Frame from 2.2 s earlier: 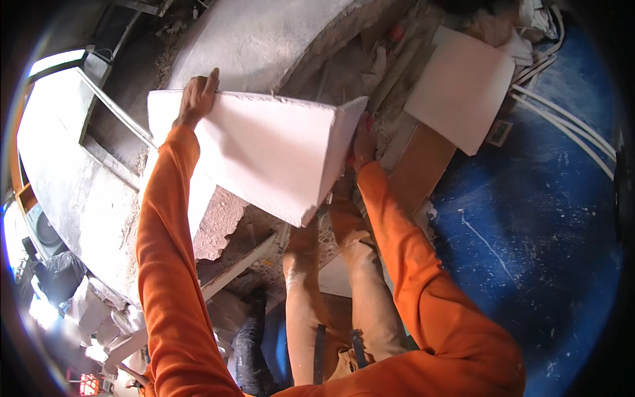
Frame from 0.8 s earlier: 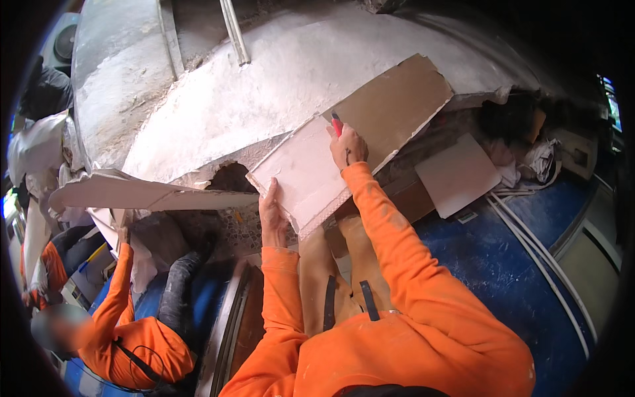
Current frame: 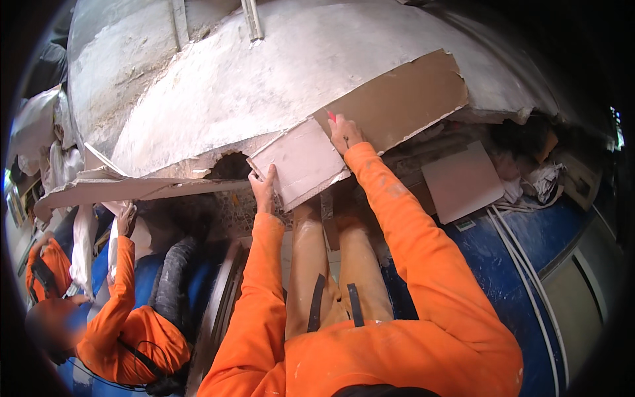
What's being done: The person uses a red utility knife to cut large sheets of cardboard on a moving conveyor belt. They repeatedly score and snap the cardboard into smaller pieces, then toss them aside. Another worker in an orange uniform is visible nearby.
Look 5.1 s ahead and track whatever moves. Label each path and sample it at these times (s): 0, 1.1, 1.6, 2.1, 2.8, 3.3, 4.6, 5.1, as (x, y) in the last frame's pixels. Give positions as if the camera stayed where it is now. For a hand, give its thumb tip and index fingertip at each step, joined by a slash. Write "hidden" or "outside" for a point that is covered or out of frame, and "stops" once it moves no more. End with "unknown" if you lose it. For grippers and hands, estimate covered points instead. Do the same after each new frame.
red utility knife: (331, 117) (326, 127) (414, 233) (375, 74) (272, 72) (287, 94) (285, 104) (331, 129)
wide pink and brown drywall sheet: (355, 127) (361, 126) (357, 128) (351, 133) (312, 126) (340, 176) (306, 124) (311, 119)
left hand: (272, 165)/(258, 165) (297, 111)/(294, 106) (299, 111)/(291, 101) (273, 154)/(236, 172) (275, 195)/(287, 185) (272, 187)/(290, 160) (279, 163)/(279, 166) (276, 163)/(279, 167)
right hand: (330, 120)/(338, 124) (330, 138)/(334, 135) (411, 236)/(416, 238) (376, 77)/(378, 70) (273, 80)/(277, 78) (273, 102)/(294, 104) (290, 110)/(296, 105) (339, 136)/(340, 133)

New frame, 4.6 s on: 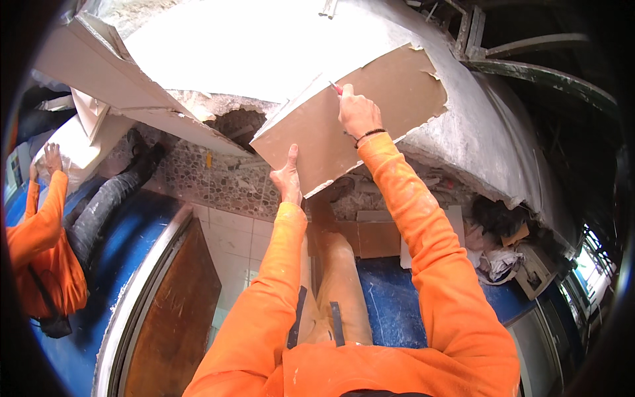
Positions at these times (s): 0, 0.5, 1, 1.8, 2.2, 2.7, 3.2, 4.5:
red utility knife: (338, 90) (364, 138) (465, 75) (452, 77) (446, 97) (426, 93) (390, 134) (386, 169)
wide pink and brown drywall sheet: (342, 121) (348, 118) (358, 118) (349, 133) (337, 149) (319, 141) (314, 147) (317, 124)
left hand: (296, 146)/(288, 149) (292, 145)/(288, 150) (298, 146)/(290, 146) (287, 165)/(285, 161) (260, 166)/(271, 161) (242, 168)/(262, 161) (256, 158)/(281, 153) (262, 157)/(264, 139)
right hand: (341, 99)/(348, 97) (369, 149)/(370, 147) (445, 78)/(459, 72) (430, 92)/(435, 83) (420, 97)/(429, 108) (401, 94)/(408, 111) (377, 128)/(372, 140) (373, 158)/(361, 144)

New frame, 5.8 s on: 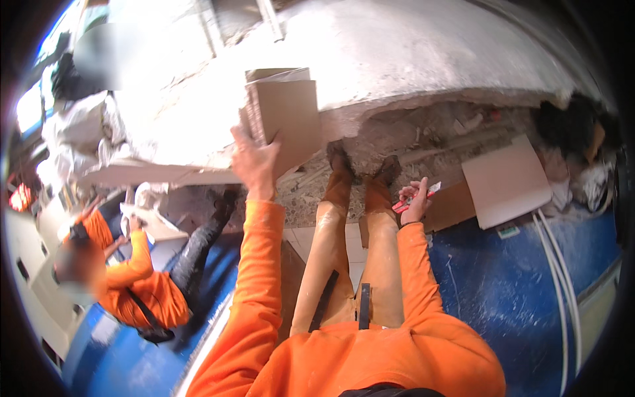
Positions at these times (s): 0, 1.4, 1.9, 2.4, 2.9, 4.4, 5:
red utility knife: (410, 201) (419, 241) (407, 254) (382, 248) (388, 259) (431, 224) (440, 198)
wide pink and brown drywall sheet: (285, 119) (204, 220) (176, 185) (186, 176) (175, 185) stops
long narrow pink drywall sheet: (164, 176) (164, 176) (164, 176) (164, 176) (164, 176) (209, 356) (258, 317)
left hand: (282, 136)/(245, 133) (206, 240)/(212, 230) (178, 203)/(184, 194) (187, 190)/(197, 183) (186, 188)/(177, 193) (223, 313)/(215, 300) (197, 357)/(199, 344)
right hand: (428, 179)/(414, 184) (413, 230)/(412, 239) (398, 249)/(398, 256) (372, 241)/(375, 247) (378, 254)/(384, 255) (425, 204)/(418, 202) (459, 170)/(441, 173)

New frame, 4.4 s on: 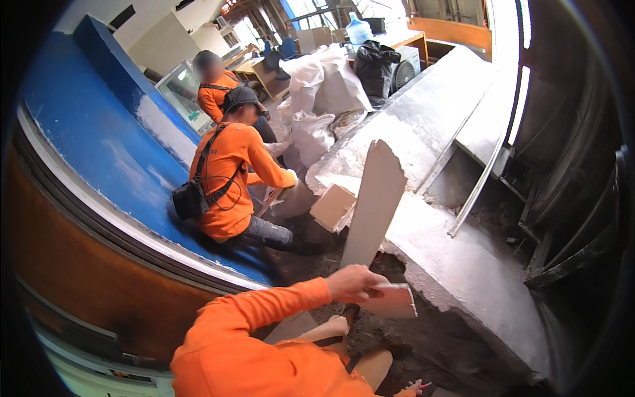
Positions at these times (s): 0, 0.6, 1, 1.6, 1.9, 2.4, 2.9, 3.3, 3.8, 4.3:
red utility knife: (417, 387) (450, 368) (449, 361) (435, 344) (431, 340) (438, 343) (452, 340) (469, 304) (471, 300) (464, 314)
long narrow pink drywall sheet: (389, 301) (395, 319) (389, 309) (388, 293) (406, 298) (431, 296) (450, 298) (456, 296) stops
left hand: (379, 297)/(387, 289) (316, 287)/(324, 285) (310, 274)/(307, 284) (321, 272)/(315, 282) (337, 278)/(332, 279) (358, 273)/(352, 265) (460, 288)/(457, 280) (463, 292)/(462, 288) stops
right hand: (429, 373)/(423, 371) (472, 360)/(464, 356) (467, 345)/(460, 349) (443, 329)/(441, 333) (443, 330)/(441, 334) (452, 332)/(445, 337) (453, 331)/(448, 339) (466, 304)/(466, 310) (469, 302)/(470, 307) (462, 319)/(461, 323)

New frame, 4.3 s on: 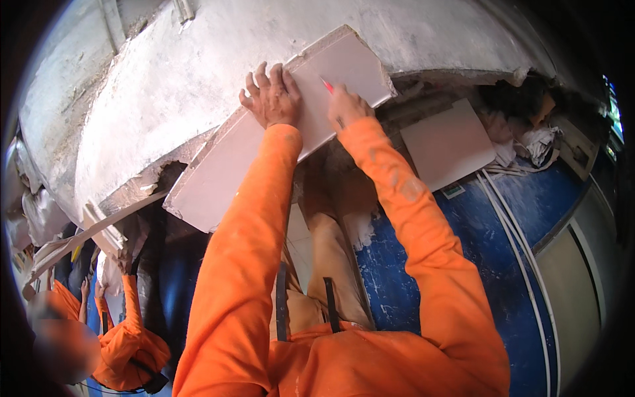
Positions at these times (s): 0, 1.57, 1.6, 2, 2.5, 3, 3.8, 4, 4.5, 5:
red utility knife: (328, 87) (428, 197) (429, 181) (361, 38) outside (261, 26) (335, 14) (528, 76) (421, 252) (182, 148)
long narrow pink drywall sheet: (281, 127) (280, 130) (278, 130) (263, 134) (260, 127) (286, 144) (341, 156) (398, 214) (308, 316) (227, 126)
left hand: (286, 73)/(280, 66) (287, 79)/(277, 74) (288, 78)/(278, 72) (285, 74)/(257, 60) (207, 199)/(201, 222) (264, 241)/(273, 231) (234, 216)/(248, 207) (232, 199)/(242, 190) outside/(254, 283) (187, 182)/(190, 173)
right hand: (336, 101)/(342, 100) (422, 190)/(423, 186) (425, 175)/(426, 169) (354, 35)/(365, 37) outside (252, 34)/(261, 24) (326, 34)/(340, 31) (470, 65)/(462, 57) (376, 255)/(362, 231) (172, 154)/(191, 141)

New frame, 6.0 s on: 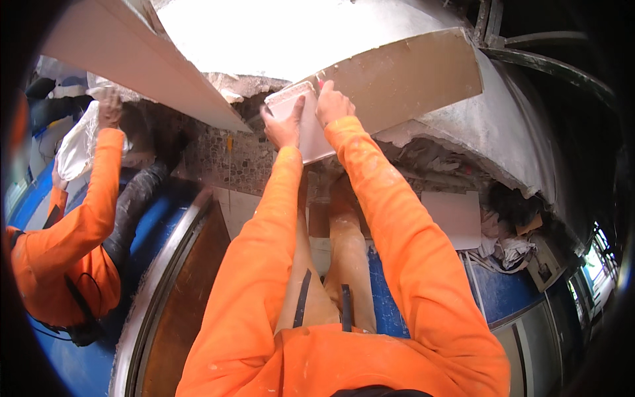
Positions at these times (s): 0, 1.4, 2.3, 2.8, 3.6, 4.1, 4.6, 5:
red utility knife: (320, 84) (411, 49) (400, 137) (325, 108) (437, 215) (411, 39) (387, 68) hidden
long narrow pink drywall sheet: (377, 91) (341, 102) (339, 124) (338, 112) (344, 95) (338, 107) (322, 133) (322, 79)
left hand: (303, 98)/(262, 105) (281, 126)/(296, 127) (248, 157)/(278, 133) (289, 132)/(283, 126) (289, 118)/(285, 118) (286, 123)/(284, 118) (259, 110)/(289, 98) (262, 88)/(281, 80)
right hand: (324, 97)/(329, 93) (390, 50)/(415, 61) (395, 118)/(392, 127) (327, 115)/(331, 112) (439, 208)/(440, 204) (403, 35)/(414, 41) (375, 63)/(381, 70) (331, 110)/(326, 115)

